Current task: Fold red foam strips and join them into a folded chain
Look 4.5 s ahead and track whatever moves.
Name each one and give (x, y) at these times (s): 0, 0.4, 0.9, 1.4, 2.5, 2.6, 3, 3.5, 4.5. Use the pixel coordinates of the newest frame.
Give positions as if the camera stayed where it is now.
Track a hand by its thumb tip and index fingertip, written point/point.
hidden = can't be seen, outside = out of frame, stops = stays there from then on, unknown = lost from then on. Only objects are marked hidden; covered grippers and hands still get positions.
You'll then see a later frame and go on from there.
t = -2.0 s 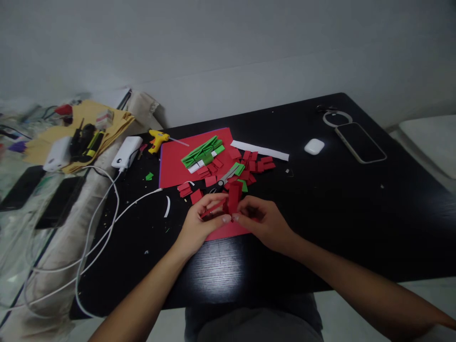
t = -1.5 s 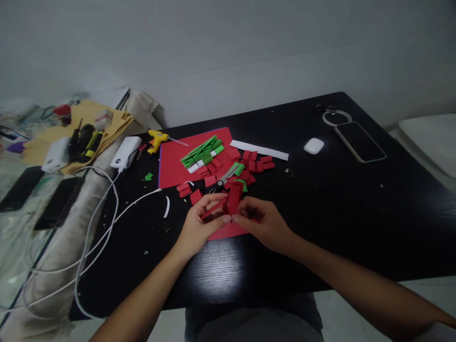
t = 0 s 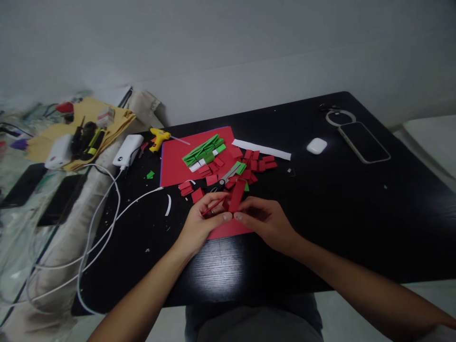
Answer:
left hand: (232, 215)/(228, 196) (233, 215)/(229, 196) (230, 211)/(229, 196) (229, 211)/(228, 199) (232, 211)/(232, 200) (232, 210)/(231, 200) (227, 214)/(225, 199) (228, 218)/(234, 210) (227, 220)/(234, 216)
right hand: (235, 217)/(234, 216) (234, 216)/(237, 218) (232, 222)/(234, 217) (233, 219)/(233, 217) (232, 223)/(235, 218) (232, 221)/(235, 218) (235, 217)/(240, 219) stops

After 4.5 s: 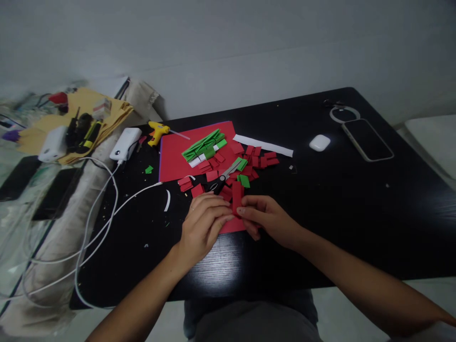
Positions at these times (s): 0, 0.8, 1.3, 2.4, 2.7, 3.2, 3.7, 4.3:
left hand: (227, 216)/(235, 212) (227, 216)/(233, 213) (227, 212)/(224, 212) (229, 211)/(231, 218) (229, 211)/(231, 219) (228, 204)/(229, 215) (229, 201)/(229, 212) (230, 206)/(222, 209)
right hand: (235, 209)/(243, 217) (233, 212)/(239, 220) (237, 205)/(242, 210) (235, 212)/(236, 217) (235, 213)/(237, 219) (238, 214)/(229, 209) (239, 209)/(230, 207) (240, 212)/(229, 212)

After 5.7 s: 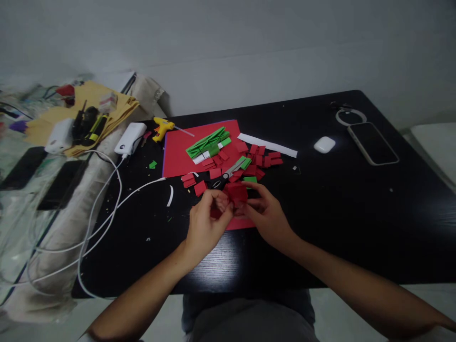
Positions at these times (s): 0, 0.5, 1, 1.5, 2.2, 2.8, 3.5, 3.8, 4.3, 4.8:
creased red foam strip: (236, 195) (235, 194) (234, 192) (236, 192) (235, 194) (236, 195) (234, 195) (235, 196) (235, 200) (234, 205)
right hand: (237, 203)/(240, 185) (237, 202)/(240, 186) (236, 204)/(241, 186) (236, 204)/(243, 186) (236, 206)/(242, 186) (235, 206)/(241, 190) (235, 212)/(244, 190) (238, 211)/(246, 192) (239, 212)/(248, 203) (240, 218)/(235, 207)

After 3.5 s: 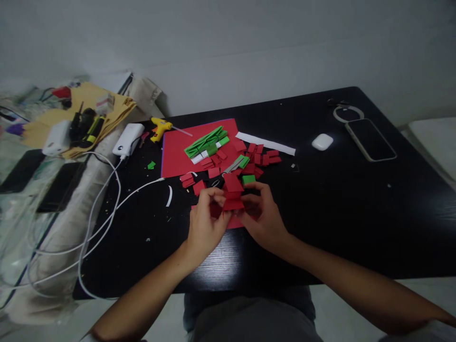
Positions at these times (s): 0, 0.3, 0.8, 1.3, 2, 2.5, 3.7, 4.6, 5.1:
creased red foam strip: (233, 194) (234, 195) (234, 199) (232, 204) (235, 199) (236, 200) (235, 194) stops
left hand: (228, 207)/(224, 195) (228, 208)/(224, 196) (228, 209)/(224, 200) (231, 211)/(222, 201) (225, 207)/(230, 199) (229, 205)/(233, 197) (229, 203)/(229, 202) (233, 204)/(229, 200) (235, 202)/(231, 205)
right hand: (234, 211)/(243, 189) (236, 210)/(245, 191) (237, 211)/(247, 201) (239, 217)/(234, 206) (239, 206)/(239, 199) (244, 203)/(239, 196) (236, 203)/(239, 196) (235, 201)/(237, 200) (234, 203)/(237, 200)

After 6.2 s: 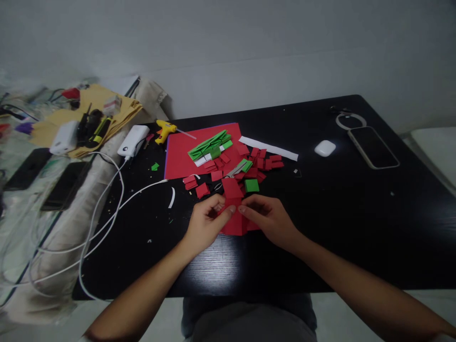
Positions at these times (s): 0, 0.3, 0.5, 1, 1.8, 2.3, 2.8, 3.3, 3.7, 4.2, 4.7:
creased red foam strip: (234, 205) (233, 205) (233, 206) (223, 202) (236, 205) (240, 202) (242, 200) (239, 202) (238, 204) (235, 204) (233, 208)
left hand: (237, 207)/(228, 215) (236, 207)/(227, 216) (235, 207)/(228, 215) (226, 202)/(214, 214) (234, 208)/(229, 216) (227, 203)/(227, 211) (229, 204)/(228, 212) (234, 205)/(231, 210) (236, 207)/(232, 216) (232, 205)/(226, 215) (234, 208)/(224, 219)

